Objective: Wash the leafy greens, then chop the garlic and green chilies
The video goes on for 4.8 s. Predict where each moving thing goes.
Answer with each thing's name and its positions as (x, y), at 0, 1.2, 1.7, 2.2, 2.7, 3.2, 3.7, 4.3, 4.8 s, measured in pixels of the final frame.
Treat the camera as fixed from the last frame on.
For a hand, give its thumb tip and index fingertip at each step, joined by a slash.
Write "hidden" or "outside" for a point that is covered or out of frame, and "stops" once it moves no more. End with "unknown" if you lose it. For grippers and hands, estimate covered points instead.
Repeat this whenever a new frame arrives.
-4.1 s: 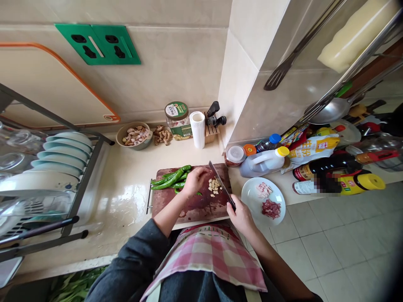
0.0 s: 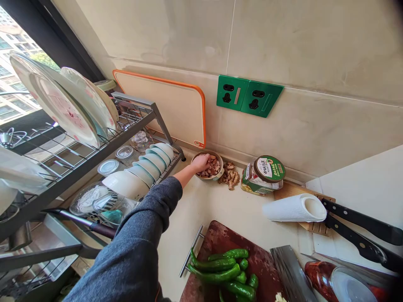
garlic clove: hidden (210, 186) outside outside hidden hidden hidden hidden hidden
left hand: (209, 163)/(210, 160) (213, 192)/(213, 184) outside outside unknown

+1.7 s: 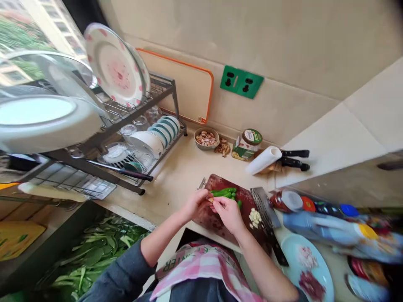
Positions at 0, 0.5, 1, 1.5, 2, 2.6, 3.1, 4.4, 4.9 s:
garlic clove: (211, 200) (208, 249) outside hidden hidden hidden hidden hidden hidden
left hand: (211, 202)/(212, 200) (212, 252)/(210, 248) outside unknown
right hand: (213, 201)/(208, 200) (211, 248)/(208, 249) outside unknown

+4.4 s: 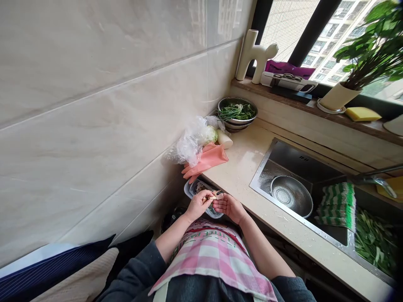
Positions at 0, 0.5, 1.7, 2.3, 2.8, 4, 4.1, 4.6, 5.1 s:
garlic clove: (212, 198) (214, 199) (199, 194) (206, 193) (210, 195) outside outside outside outside
left hand: (213, 199)/(214, 198) (215, 201)/(211, 200) (197, 187)/(200, 187) (205, 188)/(206, 186) (214, 197)/(210, 195) outside outside outside outside
right hand: (223, 194)/(216, 200) (216, 197)/(217, 202) (215, 201)/(214, 199) stops

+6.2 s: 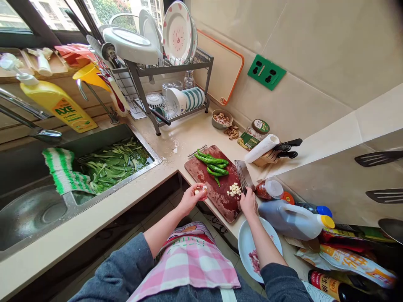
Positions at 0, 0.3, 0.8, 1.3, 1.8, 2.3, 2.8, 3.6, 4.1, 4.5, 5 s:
garlic clove: (203, 190) (198, 193) (92, 250) hidden hidden hidden hidden hidden hidden hidden hidden
left hand: (207, 191)/(206, 188) (201, 195)/(201, 191) (94, 255)/(97, 244) unknown
right hand: (244, 194)/(247, 188) (231, 190)/(233, 186) (85, 254)/(99, 248) unknown

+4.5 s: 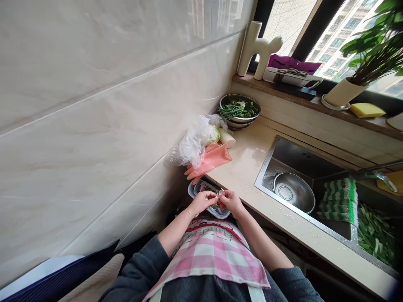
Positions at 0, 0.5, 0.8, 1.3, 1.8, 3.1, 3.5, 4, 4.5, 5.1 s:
garlic clove: (217, 197) (207, 198) (211, 199) (212, 200) (211, 200) (212, 198) stops
left hand: (219, 199)/(219, 198) (209, 188)/(208, 191) (213, 191)/(210, 195) (216, 196)/(210, 198) (213, 195)/(211, 197) (213, 195)/(212, 195) stops
right hand: (217, 195)/(220, 199) (220, 194)/(222, 198) (215, 199)/(212, 197) (215, 201)/(213, 204) (220, 198)/(219, 201) (217, 200)/(215, 200) stops

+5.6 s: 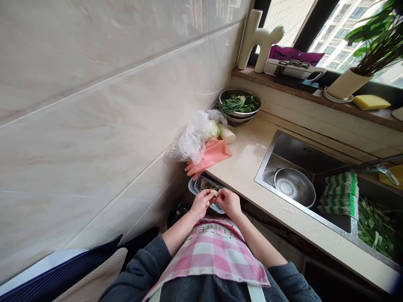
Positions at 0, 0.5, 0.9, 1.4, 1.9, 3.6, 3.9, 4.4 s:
garlic clove: (215, 195) (214, 194) (208, 196) (209, 193) (224, 204) outside outside outside
left hand: (216, 193)/(214, 192) (216, 195)/(214, 192) (211, 194)/(211, 195) (211, 190)/(212, 189) (227, 209)/(224, 204) outside outside outside
right hand: (219, 196)/(219, 198) (219, 197)/(219, 199) (223, 192)/(223, 195) (218, 193)/(216, 192) (228, 207)/(227, 207) outside unknown

